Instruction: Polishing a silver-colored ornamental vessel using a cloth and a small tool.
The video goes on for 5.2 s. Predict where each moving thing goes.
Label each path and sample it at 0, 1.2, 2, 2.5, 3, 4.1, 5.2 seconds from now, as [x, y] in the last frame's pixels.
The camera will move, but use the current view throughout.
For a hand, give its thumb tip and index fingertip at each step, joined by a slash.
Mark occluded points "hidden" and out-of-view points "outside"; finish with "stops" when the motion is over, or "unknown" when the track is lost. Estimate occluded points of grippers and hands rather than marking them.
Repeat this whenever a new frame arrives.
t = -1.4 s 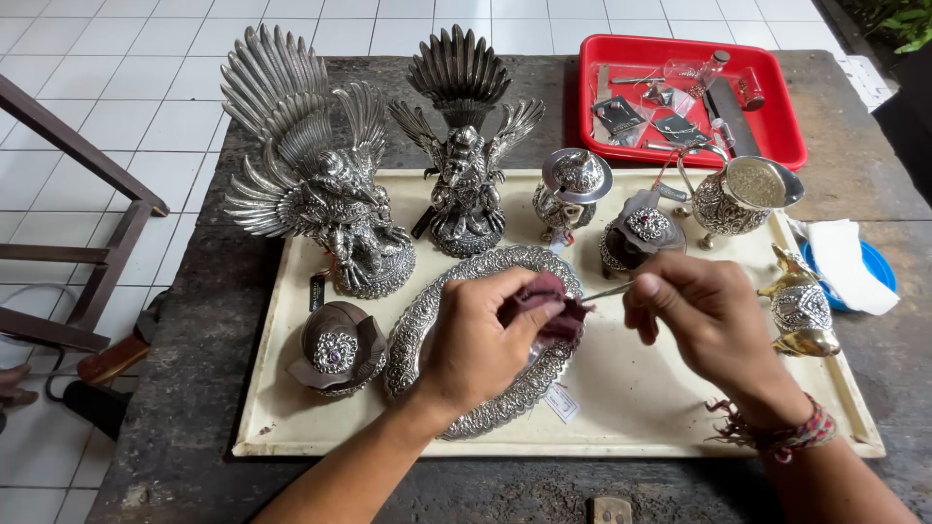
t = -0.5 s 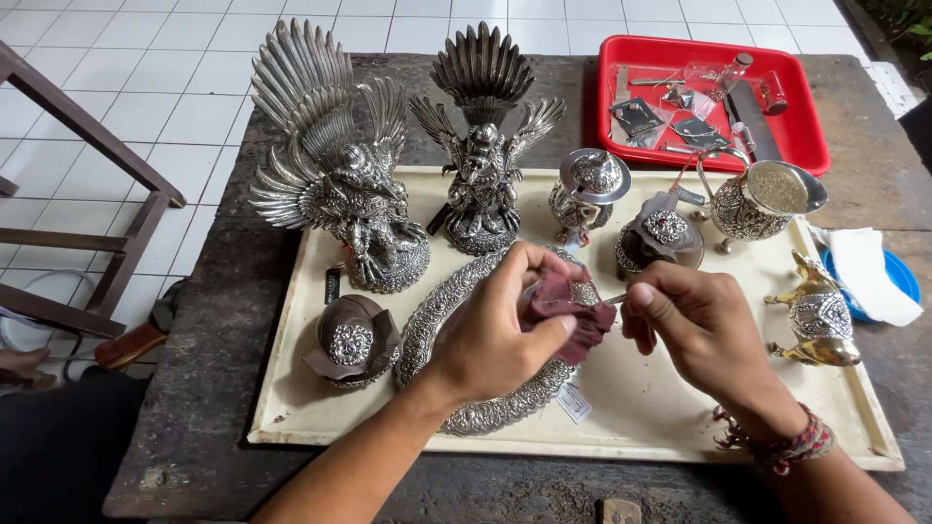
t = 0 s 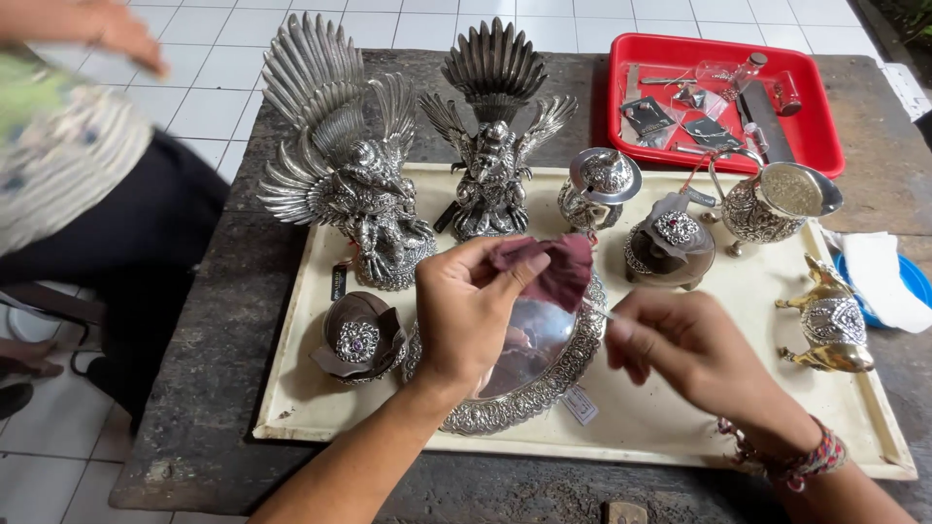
maroon polishing cloth: [553, 271] [602, 293] [627, 367] [622, 356] [621, 356] [532, 247] [580, 291]
small silver spoon: [600, 310] [587, 269] [664, 310] [774, 304] [765, 293] stops
embossed silver footed jug: [767, 207] [767, 207] [767, 207] [767, 207] [767, 207] [846, 239] [655, 320]
left hand: [545, 260]/[529, 238] [605, 304]/[593, 320] [640, 362]/[637, 356] [633, 354]/[623, 359] [631, 356]/[617, 362] [516, 250]/[514, 233] [621, 357]/[595, 371]
right hand: [611, 328]/[614, 359] [589, 328]/[598, 366] [687, 277]/[691, 276] [802, 259]/[802, 257] [777, 268]/[801, 267] [799, 308]/[893, 169] [646, 367]/[655, 276]

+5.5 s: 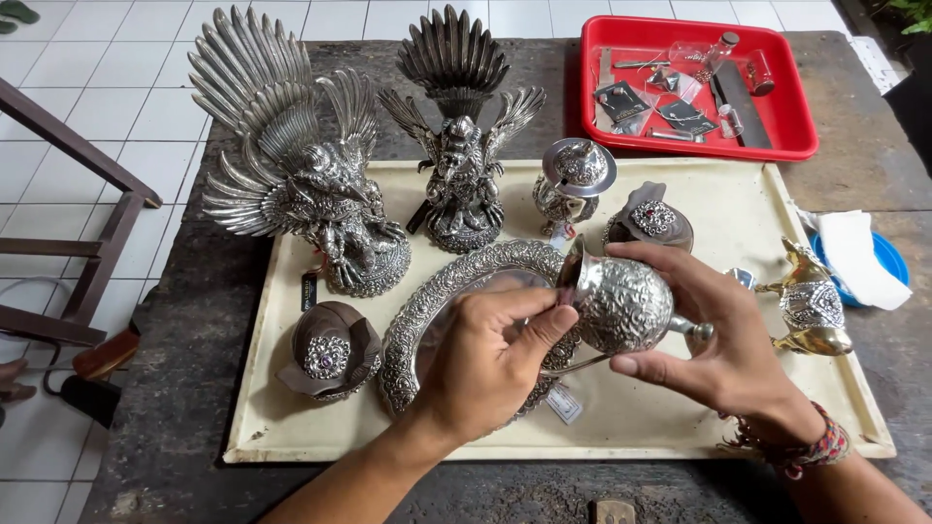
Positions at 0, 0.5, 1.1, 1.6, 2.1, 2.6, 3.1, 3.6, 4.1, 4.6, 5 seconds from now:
maroon polishing cloth: [565, 298] [562, 304] [585, 329] [572, 313] [620, 296] [613, 271] [594, 276] [596, 320] [579, 312] [585, 308] [554, 302]
embossed silver footed jug: [622, 304] [625, 309] [644, 320] [630, 322] [645, 310] [647, 307] [628, 317] [639, 316] [622, 321] [621, 332] [595, 336]
left hand: [575, 311]/[568, 327] [567, 318]/[572, 348] [591, 349]/[596, 359] [569, 330]/[549, 384] [615, 356]/[613, 290] [625, 389]/[619, 272] [591, 322]/[595, 288] [595, 330]/[574, 323] [579, 327]/[578, 321] [584, 330]/[589, 314] [563, 314]/[553, 339]
right hand: [612, 366]/[614, 251] [628, 364]/[618, 260] [639, 380]/[628, 267] [609, 382]/[612, 274] [609, 364]/[628, 258] [605, 348]/[642, 251] [591, 361]/[625, 266] [599, 360]/[640, 266] [585, 364]/[624, 272] [582, 383]/[620, 280] [575, 371]/[611, 292]

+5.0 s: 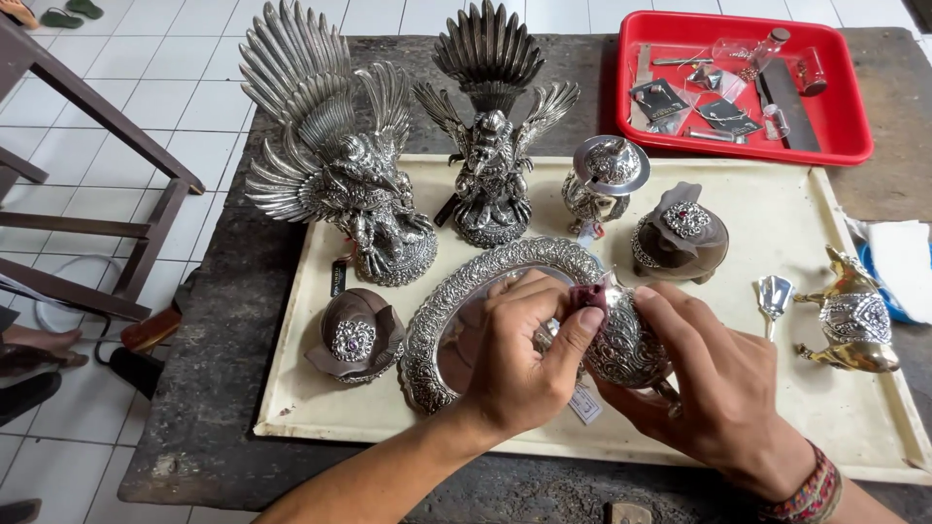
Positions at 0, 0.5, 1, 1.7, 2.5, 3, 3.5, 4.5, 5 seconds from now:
maroon polishing cloth: [587, 300] [599, 289] [579, 290] [600, 302] [616, 299] [586, 277] [587, 237] [599, 276] [608, 276]
embossed silver footed jug: [626, 338] [639, 334] [609, 348] [649, 333] [667, 319] [626, 340] [646, 267] [639, 327] [649, 321]
left hand: [596, 313]/[584, 337] [606, 315]/[610, 304] [590, 295]/[548, 348] [613, 328]/[610, 333] [619, 326]/[624, 326] [598, 284]/[573, 345] [593, 253]/[596, 292] [602, 286]/[578, 327] [606, 293]/[612, 308]
right hand: [604, 372]/[645, 293] [598, 376]/[652, 289] [591, 379]/[618, 307] [605, 384]/[667, 281] [632, 367]/[667, 268] [599, 390]/[634, 294] [630, 307]/[638, 220] [600, 370]/[649, 273] [621, 365]/[652, 275]

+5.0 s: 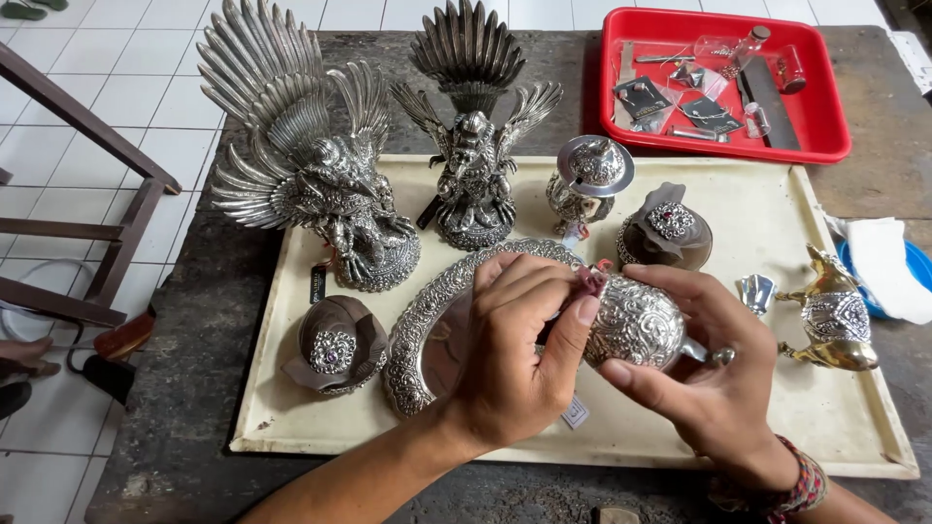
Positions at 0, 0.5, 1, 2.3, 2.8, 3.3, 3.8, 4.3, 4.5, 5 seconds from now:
maroon polishing cloth: [590, 281] [574, 290] [587, 276] [614, 279] [586, 277] [614, 281] [588, 274] [618, 276] [611, 278] [606, 272]
embossed silver footed jug: [632, 323] [623, 335] [622, 339] [645, 328] [608, 353] [657, 321] [621, 344] [658, 317] [653, 317] [641, 328]
left hand: [588, 299]/[595, 313] [581, 295]/[566, 333] [592, 288]/[545, 337] [598, 295]/[590, 310] [587, 288]/[556, 344] [603, 302]/[599, 307] [598, 296]/[582, 324] [604, 300]/[595, 291] [600, 296]/[592, 300] [602, 300]/[581, 325]
right hand: [604, 368]/[634, 277] [587, 383]/[621, 286] [577, 378]/[626, 294] [594, 362]/[659, 279] [569, 387]/[609, 314] [604, 358]/[670, 272] [580, 387]/[624, 298] [612, 354]/[680, 266] [608, 361]/[671, 273] [595, 374]/[658, 285]

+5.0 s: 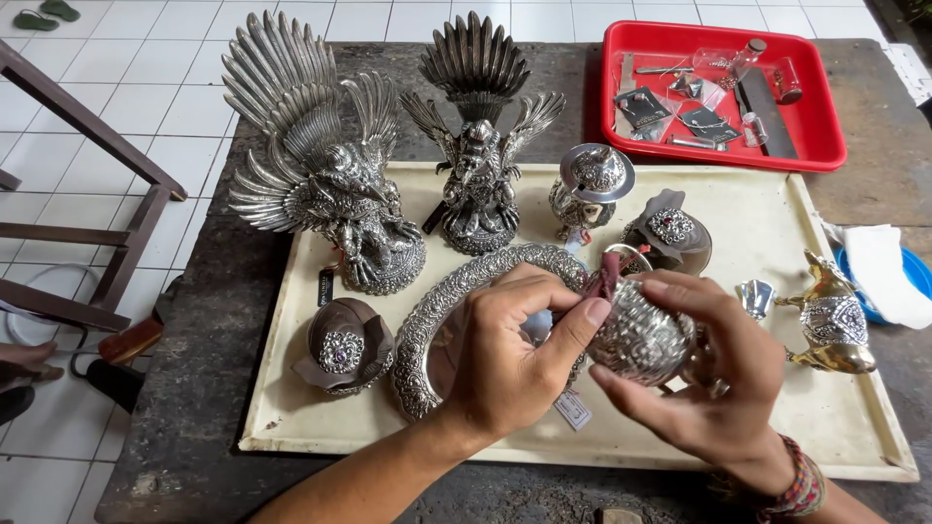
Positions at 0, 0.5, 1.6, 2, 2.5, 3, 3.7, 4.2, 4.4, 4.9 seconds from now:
maroon polishing cloth: [606, 275] [593, 279] [599, 276] [579, 285] [603, 271] [577, 278] [580, 280] [590, 281] [595, 285] [578, 295]
embossed silver footed jug: [641, 330] [635, 331] [641, 325] [612, 339] [650, 315] [610, 348] [610, 350] [641, 323] [652, 311] [634, 339]
left hand: [602, 302]/[581, 327] [595, 304]/[571, 338] [595, 307]/[574, 336] [583, 290]/[553, 344] [594, 289]/[562, 342] [596, 292]/[588, 304] [590, 292]/[592, 306] [597, 301]/[585, 310] [598, 310]/[584, 317] [586, 313]/[582, 331]
right hand: [595, 376]/[657, 289] [599, 380]/[650, 297] [606, 369]/[664, 292] [575, 384]/[625, 305] [603, 356]/[671, 278] [570, 386]/[616, 310] [570, 392]/[611, 315] [601, 367]/[665, 283] [627, 345]/[666, 274] [590, 376]/[648, 302]

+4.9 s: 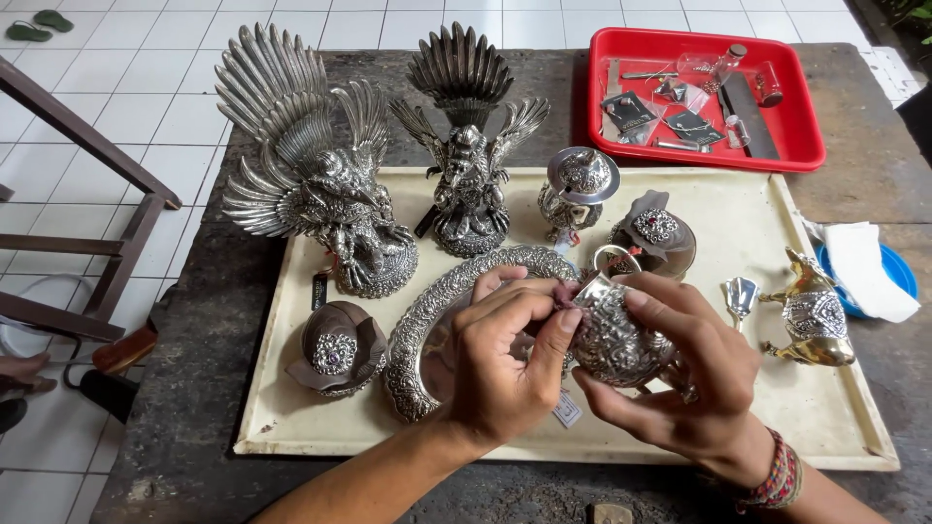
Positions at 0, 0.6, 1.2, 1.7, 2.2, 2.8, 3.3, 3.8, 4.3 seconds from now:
maroon polishing cloth: [565, 293] [581, 316] [582, 298] [578, 309] [560, 303] [562, 292] [584, 296] [576, 300] [561, 296]
embossed silver footed jug: [620, 335] [603, 357] [644, 316] [635, 325] [616, 329] [596, 354] [639, 326] [631, 321] [606, 336]
left hand: [572, 310]/[569, 327] [577, 295]/[569, 343] [589, 318]/[595, 324] [581, 319]/[578, 340] [568, 306]/[566, 336] [570, 291]/[545, 346] [586, 309]/[583, 323] [582, 314]/[579, 327] [567, 299]/[554, 340]
right hand: [579, 373]/[633, 298] [566, 395]/[601, 332] [622, 355]/[670, 281] [615, 374]/[659, 298] [591, 378]/[630, 292] [561, 398]/[592, 325] [610, 361]/[660, 291] [618, 353]/[642, 283] [581, 384]/[618, 300]

